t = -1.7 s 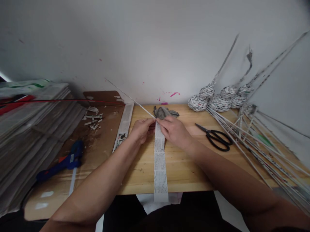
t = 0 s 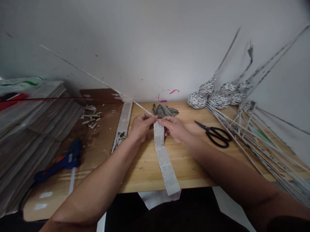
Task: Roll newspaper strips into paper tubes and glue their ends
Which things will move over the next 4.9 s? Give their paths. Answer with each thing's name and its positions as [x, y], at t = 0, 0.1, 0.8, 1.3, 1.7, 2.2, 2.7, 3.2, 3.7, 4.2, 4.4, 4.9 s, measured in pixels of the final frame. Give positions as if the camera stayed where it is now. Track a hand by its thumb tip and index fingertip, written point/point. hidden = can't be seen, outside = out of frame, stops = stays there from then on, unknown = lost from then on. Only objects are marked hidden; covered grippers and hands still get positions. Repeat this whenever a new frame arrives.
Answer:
rolled newspaper tube with strip: [157, 122] [157, 122] [157, 123] [158, 123] [157, 124] [157, 124] [166, 126] [167, 127] [169, 125] [170, 119] [174, 109] [167, 114]
left hand: [159, 116]/[153, 119] [158, 116]/[152, 119] [160, 118]/[155, 121] [161, 118]/[154, 120] [160, 120]/[156, 121] [159, 119]/[157, 122] [172, 131]/[169, 128] [173, 134]/[173, 135] [173, 135]/[174, 136] [163, 122]/[161, 123] [153, 112]/[151, 105] [164, 117]/[161, 115]
right hand: [157, 120]/[160, 124] [157, 120]/[161, 125] [157, 125]/[160, 127] [158, 125]/[162, 128] [158, 122]/[160, 125] [160, 121]/[167, 128] [165, 124]/[161, 127] [167, 126]/[164, 128] [167, 127]/[168, 125] [168, 121]/[170, 119] [172, 106]/[176, 109] [163, 113]/[165, 114]

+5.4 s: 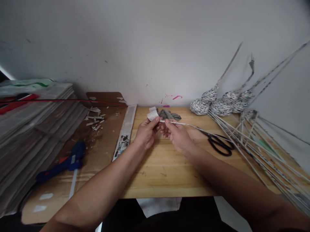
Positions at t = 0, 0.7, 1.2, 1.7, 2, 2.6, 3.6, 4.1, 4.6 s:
rolled newspaper tube with strip: [167, 122] [165, 123] [163, 126] [164, 125] [165, 125] [165, 125] [164, 127] stops
right hand: [165, 120]/[163, 124] [166, 124]/[166, 124] [165, 128]/[164, 127] [166, 127]/[167, 130] [167, 128]/[166, 130] [166, 129]/[166, 133] [167, 128]/[167, 132] [167, 130]/[167, 131] [166, 130]/[164, 130]

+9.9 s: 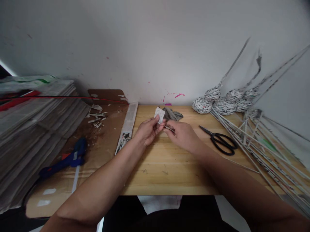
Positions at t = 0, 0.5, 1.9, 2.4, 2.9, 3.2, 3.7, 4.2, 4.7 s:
left hand: [159, 117]/[161, 119] [161, 119]/[162, 119] [162, 119]/[164, 120] [160, 118]/[163, 120] [162, 118]/[160, 120] [160, 114]/[158, 118] [163, 118]/[161, 121] [165, 120]/[164, 121] [162, 119]/[162, 119]

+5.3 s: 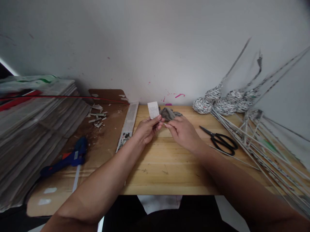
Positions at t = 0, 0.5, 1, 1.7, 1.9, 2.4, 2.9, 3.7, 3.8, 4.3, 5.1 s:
rolled newspaper tube with strip: [165, 124] [165, 123] [165, 124] [165, 123] [165, 124] [165, 123] [165, 124] [159, 116] stops
left hand: [161, 117]/[161, 117] [162, 118]/[162, 117] [161, 117]/[162, 117] [160, 116]/[161, 116] [160, 116]/[160, 116] [160, 116]/[161, 116] [162, 116]/[161, 117] [159, 115]/[156, 116] stops
right hand: [167, 125]/[167, 129] [167, 125]/[168, 128] [166, 127]/[166, 127] [168, 124]/[168, 130] [167, 125]/[167, 127] [168, 124]/[168, 128] [167, 124]/[168, 130] [158, 117]/[160, 118] [159, 117]/[160, 118] [159, 117]/[159, 117] [159, 117]/[155, 116]

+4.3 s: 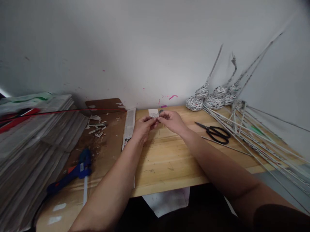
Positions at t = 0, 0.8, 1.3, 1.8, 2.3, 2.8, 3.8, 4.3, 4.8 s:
rolled newspaper tube with strip: [158, 118] [157, 118] [156, 118] [157, 119] [158, 119] [157, 119] [133, 150] [99, 214] [96, 224]
left hand: [158, 118]/[155, 118] [157, 117]/[153, 117] [155, 115]/[151, 117] [151, 114]/[150, 114] [148, 113]/[149, 112] [150, 112]/[149, 112] [116, 149]/[115, 143] [68, 223]/[69, 210] outside/[60, 222]
right hand: [158, 119]/[157, 119] [157, 119]/[154, 118] [156, 118]/[159, 123] [156, 118]/[158, 122] [157, 120]/[157, 121] [157, 119]/[157, 122] [136, 152]/[135, 156] [90, 224]/[94, 214] [91, 229]/[86, 222]

